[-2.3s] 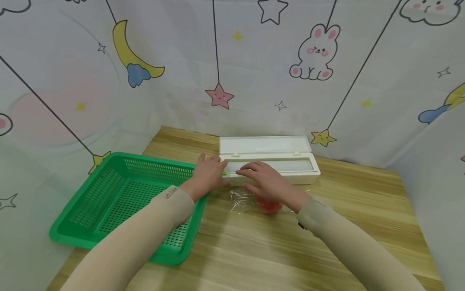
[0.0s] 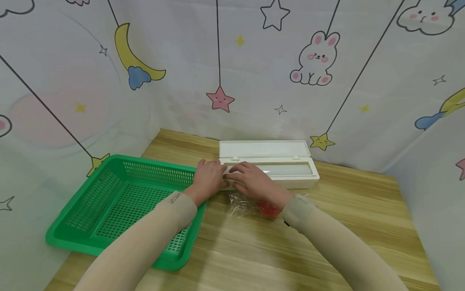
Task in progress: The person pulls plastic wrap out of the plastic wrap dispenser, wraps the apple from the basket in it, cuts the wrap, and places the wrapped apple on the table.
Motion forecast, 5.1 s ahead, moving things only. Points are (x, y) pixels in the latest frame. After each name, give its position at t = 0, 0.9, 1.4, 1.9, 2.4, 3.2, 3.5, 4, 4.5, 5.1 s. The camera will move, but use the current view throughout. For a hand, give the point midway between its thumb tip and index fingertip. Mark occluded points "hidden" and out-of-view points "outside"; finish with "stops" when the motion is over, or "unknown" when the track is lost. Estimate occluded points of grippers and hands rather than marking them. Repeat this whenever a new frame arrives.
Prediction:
green sliding cutter of the wrap dispenser: hidden (225, 177) (225, 177) (228, 177) (234, 177) (244, 176) (251, 176) (263, 176) (270, 176) (276, 176)
right hand: (224, 180) (222, 176) (224, 177) (226, 177) (233, 176) (244, 176) (250, 177) (262, 176) (268, 176) (274, 176)

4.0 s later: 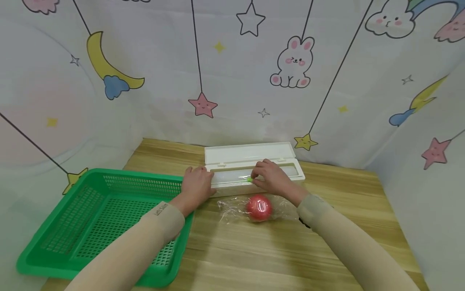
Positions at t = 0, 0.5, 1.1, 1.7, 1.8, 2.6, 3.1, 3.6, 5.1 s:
green sliding cutter of the wrap dispenser: (249, 179) (256, 179) (262, 178) (277, 178) (278, 177) (281, 176) (289, 175) (297, 174) (302, 174)
left hand: (210, 184) (211, 184) (211, 184) (211, 184) (211, 184) (211, 184) (211, 184) (211, 184) (228, 183)
right hand: (248, 180) (254, 179) (261, 178) (274, 177) (275, 177) (279, 176) (286, 176) (294, 175) (268, 193)

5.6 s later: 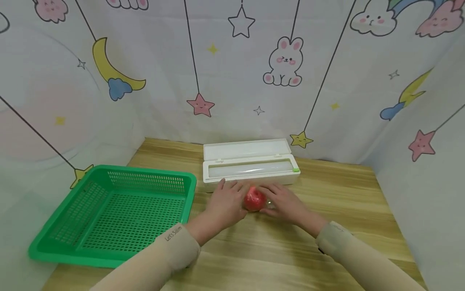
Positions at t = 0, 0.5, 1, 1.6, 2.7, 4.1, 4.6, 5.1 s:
red apple: (254, 198) (255, 199) (257, 200) (256, 199) (256, 201) (255, 203) (256, 205) (258, 207)
left hand: (244, 198) (249, 201) (250, 201) (250, 201) (248, 201) (250, 201) (250, 201) (251, 206)

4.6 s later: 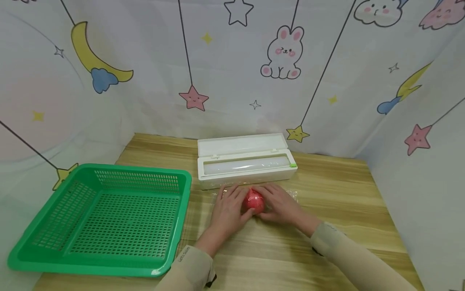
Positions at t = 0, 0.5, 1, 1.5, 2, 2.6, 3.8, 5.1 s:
left hand: (248, 198) (249, 203) (249, 204) (250, 204) (252, 202) (250, 206) stops

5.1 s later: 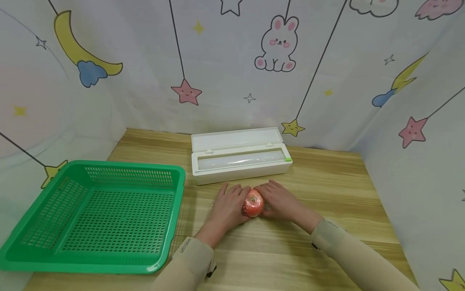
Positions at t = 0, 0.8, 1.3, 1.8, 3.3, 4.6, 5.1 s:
red apple: (253, 203) (254, 204) (254, 202) (255, 197) (253, 191) (257, 199) (258, 201)
sheet of clear plastic wrap: (252, 203) (253, 205) (253, 203) (254, 198) (251, 192) (256, 200) (257, 203)
left hand: (246, 202) (248, 204) (247, 203) (248, 199) (246, 191) (251, 199) (251, 199)
right hand: (252, 200) (256, 201) (259, 195) (260, 191) (256, 182) (263, 187) (263, 187)

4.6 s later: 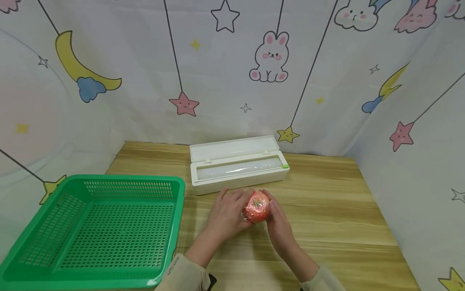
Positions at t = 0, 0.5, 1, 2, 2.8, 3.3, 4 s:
right hand: (262, 194) (262, 194) (263, 193) (268, 204) (260, 203) stops

